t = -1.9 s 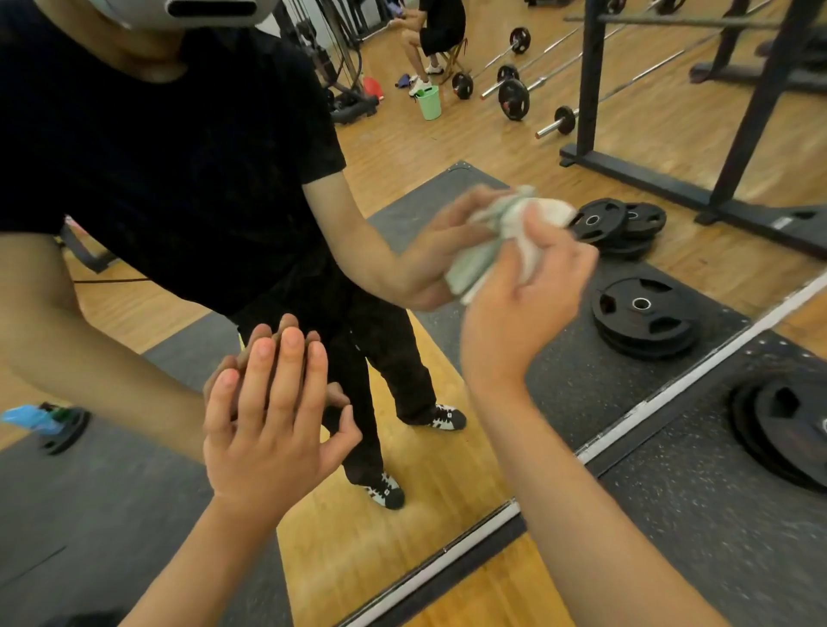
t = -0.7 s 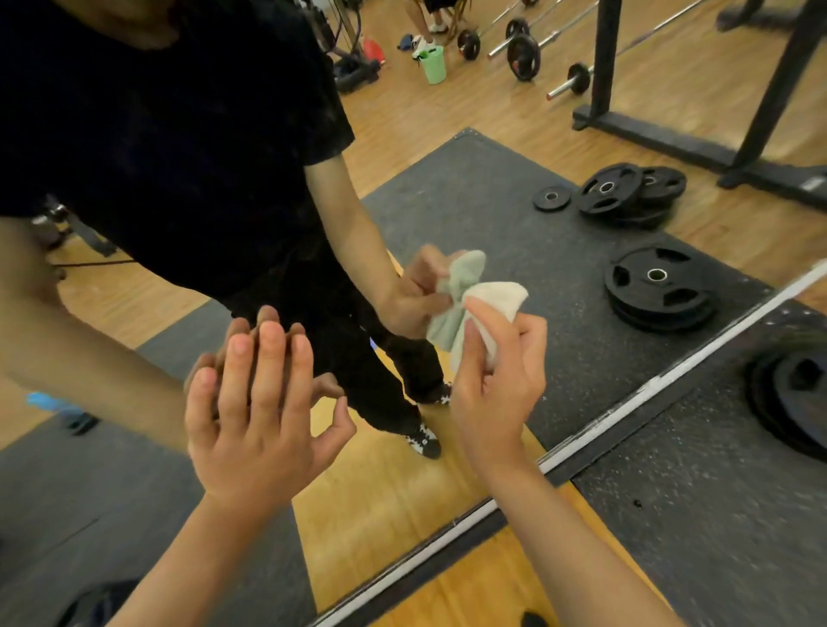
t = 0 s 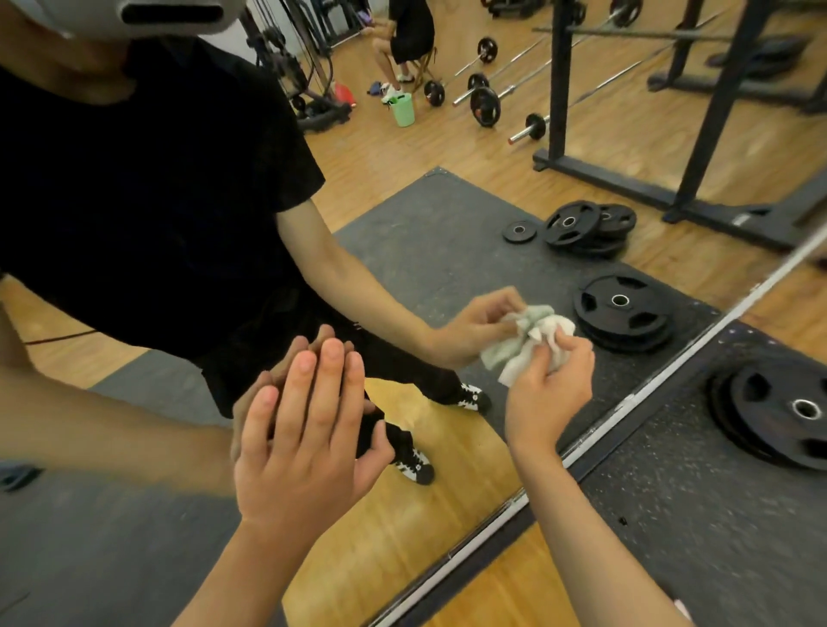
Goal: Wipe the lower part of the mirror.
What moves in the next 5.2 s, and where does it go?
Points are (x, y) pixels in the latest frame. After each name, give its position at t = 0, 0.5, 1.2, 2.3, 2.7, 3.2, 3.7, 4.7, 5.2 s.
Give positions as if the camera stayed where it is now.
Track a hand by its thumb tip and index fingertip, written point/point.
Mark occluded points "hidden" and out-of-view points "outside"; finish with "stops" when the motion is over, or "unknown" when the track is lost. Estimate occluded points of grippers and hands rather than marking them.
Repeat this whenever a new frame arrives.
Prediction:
crumpled white cleaning cloth: (543, 343) (554, 337) (603, 311) (616, 298) (601, 301) (589, 279) (591, 235) (606, 192) (641, 167)
left hand: (365, 407)/(333, 345) (360, 400)/(327, 343) (511, 285)/(509, 197) (509, 284)/(515, 205) (502, 288)/(512, 214) (501, 290)/(513, 214) (498, 290)/(512, 213) stops
right hand: (539, 347)/(543, 342) (557, 340)/(563, 335) (602, 312)/(604, 308) (620, 302)/(624, 299) (601, 308)/(602, 298) (588, 294)/(584, 279) (600, 256)/(595, 238) (614, 215)/(613, 197) (640, 189)/(631, 181)

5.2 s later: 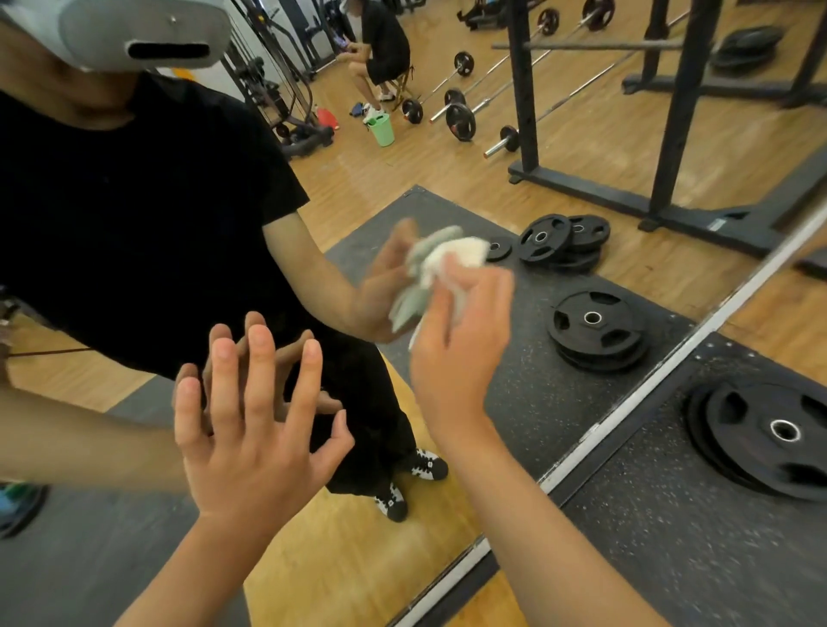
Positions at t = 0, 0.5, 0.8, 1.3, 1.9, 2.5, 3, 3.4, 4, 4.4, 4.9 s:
crumpled white cleaning cloth: (452, 262) (481, 259) (524, 303) (448, 286) (520, 306) (551, 281) (561, 292) (571, 315) (598, 295) (562, 226) (546, 198)
left hand: (325, 394)/(289, 332) (327, 395)/(291, 332) (326, 394)/(289, 333) (325, 395)/(292, 333) (325, 394)/(291, 332) (325, 394)/(297, 333) (430, 360)/(409, 276) (496, 269)/(483, 180) (482, 267)/(475, 185) stops
right hand: (452, 286)/(447, 276) (476, 278)/(475, 266) (516, 316)/(516, 302) (455, 300)/(443, 288) (514, 317)/(511, 304) (548, 284)/(549, 274) (558, 295)/(557, 292) (579, 306)/(579, 306) (610, 287)/(609, 282) (567, 231)/(570, 220) (552, 207)/(547, 202)

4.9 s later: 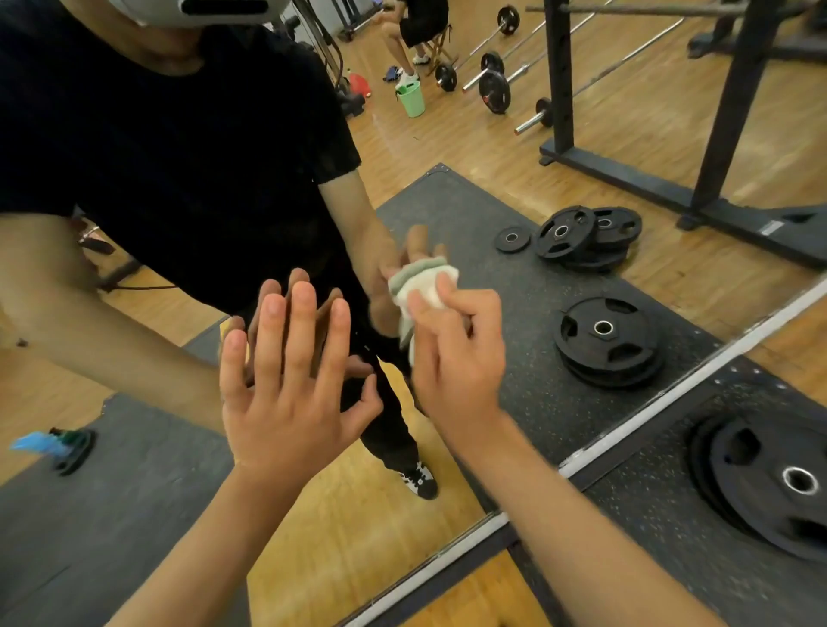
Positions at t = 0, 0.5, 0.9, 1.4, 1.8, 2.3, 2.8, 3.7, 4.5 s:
crumpled white cleaning cloth: (426, 290) (477, 286) (522, 329) (519, 318) (472, 314) (475, 339) (474, 319) (549, 207) (488, 192)
left hand: (362, 359)/(320, 293) (362, 358)/(319, 291) (360, 356)/(319, 293) (362, 358)/(320, 294) (361, 358)/(321, 294) (359, 360)/(321, 296) (360, 359)/(322, 294) (356, 364)/(326, 301) (373, 367)/(349, 301)
right hand: (433, 300)/(427, 295) (482, 288)/(481, 274) (520, 332)/(529, 312) (516, 319)/(523, 294) (471, 315)/(474, 304) (471, 343)/(459, 335) (464, 325)/(479, 310) (553, 189)/(558, 184) (486, 196)/(479, 173)

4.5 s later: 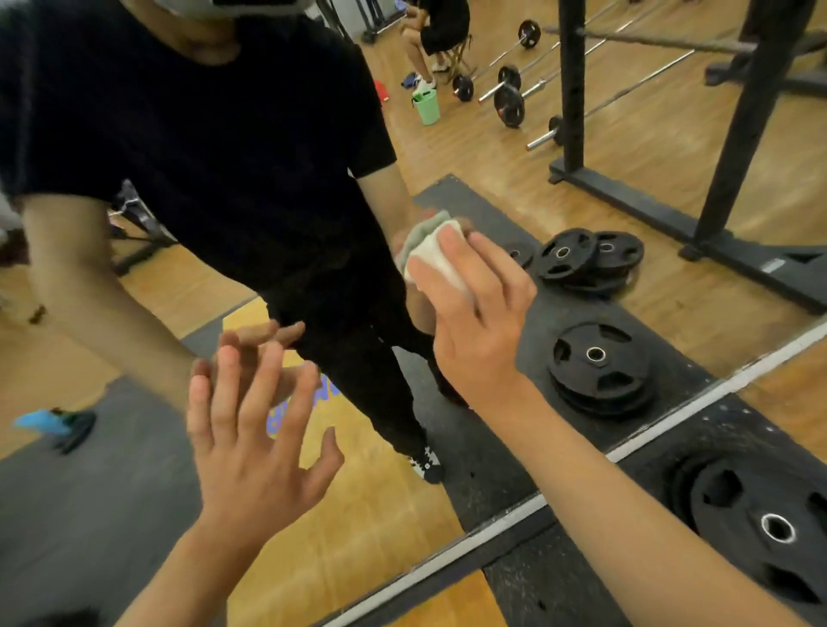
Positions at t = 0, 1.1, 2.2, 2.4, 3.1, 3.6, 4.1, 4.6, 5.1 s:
crumpled white cleaning cloth: (438, 257) (545, 270) (521, 207) (539, 290) (589, 242) (641, 287) (658, 287) (666, 262) (686, 142)
left hand: (326, 408)/(301, 351) (420, 317)/(422, 247) (425, 317)/(425, 245) (421, 316)/(423, 245) (424, 317)/(431, 244) (423, 320)/(430, 248) (421, 328)/(424, 251) (569, 283)/(600, 201) (601, 246)/(618, 156)
right hand: (440, 257)/(426, 243) (548, 269)/(546, 240) (530, 211)/(524, 163) (531, 288)/(533, 251) (573, 253)/(601, 210) (645, 290)/(675, 276) (655, 294)/(690, 273) (655, 278)/(694, 244) (686, 158)/(694, 107)

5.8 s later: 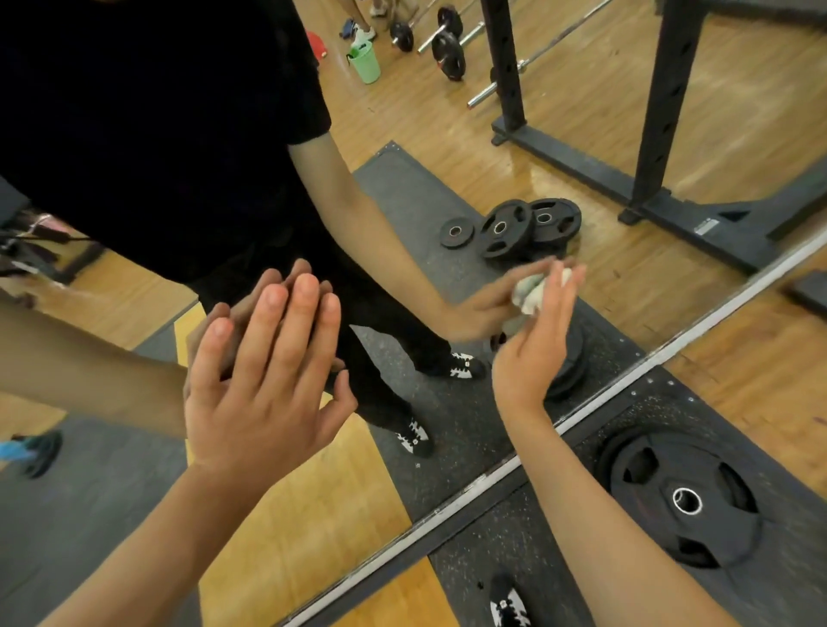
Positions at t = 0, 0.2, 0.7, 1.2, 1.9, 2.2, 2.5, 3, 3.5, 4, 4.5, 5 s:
crumpled white cleaning cloth: (541, 295) (590, 246) (601, 275) (538, 268) (585, 294) (455, 144) (640, 214) (548, 91) (656, 229) outside (763, 97) (699, 199)
left hand: (325, 351)/(303, 282) (325, 350)/(304, 282) (325, 347)/(304, 279) (329, 347)/(306, 280) (329, 349)/(306, 282) (328, 349)/(306, 280) (328, 348)/(307, 280) (341, 364)/(325, 283) (555, 227)/(591, 105) (566, 205)/(594, 93) (593, 213)/(598, 98) (574, 216)/(600, 98)
right hand: (530, 300)/(556, 252) (575, 265)/(626, 233) (593, 282)/(632, 259) (535, 286)/(550, 244) (581, 294)/(615, 276) (464, 170)/(454, 109) (628, 233)/(672, 192) (550, 124)/(549, 51) (645, 246)/(679, 210) (689, 12)/outside (759, 114)/(800, 81) (695, 208)/(726, 185)

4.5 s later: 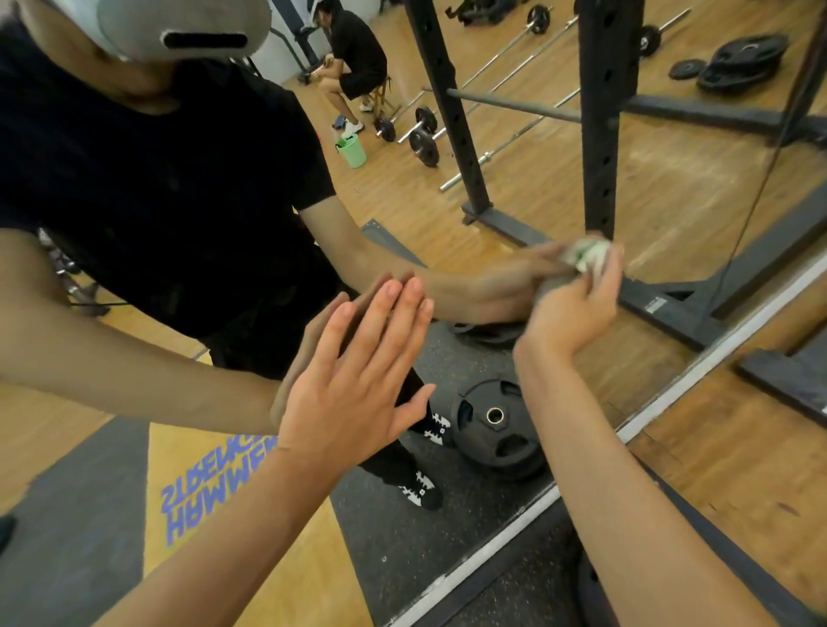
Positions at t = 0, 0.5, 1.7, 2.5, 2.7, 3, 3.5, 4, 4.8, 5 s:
crumpled white cleaning cloth: (594, 259) (570, 330) (605, 220) (503, 255) (510, 269) (509, 272) (519, 261) (560, 275) (572, 181) (576, 242)
left hand: (433, 374)/(417, 290) (425, 371)/(417, 291) (414, 364)/(415, 289) (419, 373)/(417, 291) (417, 368)/(416, 290) (419, 368)/(413, 289) (427, 354)/(423, 276) (482, 298)/(497, 215) (486, 303)/(501, 217) (491, 305)/(503, 220)
right hand: (591, 274)/(622, 247) (565, 341)/(592, 318) (600, 244)/(628, 208) (497, 287)/(514, 234) (500, 294)/(525, 244) (500, 297)/(528, 245) (515, 276)/(531, 230) (563, 283)/(564, 251) (569, 191)/(586, 151) (583, 257)/(585, 224)

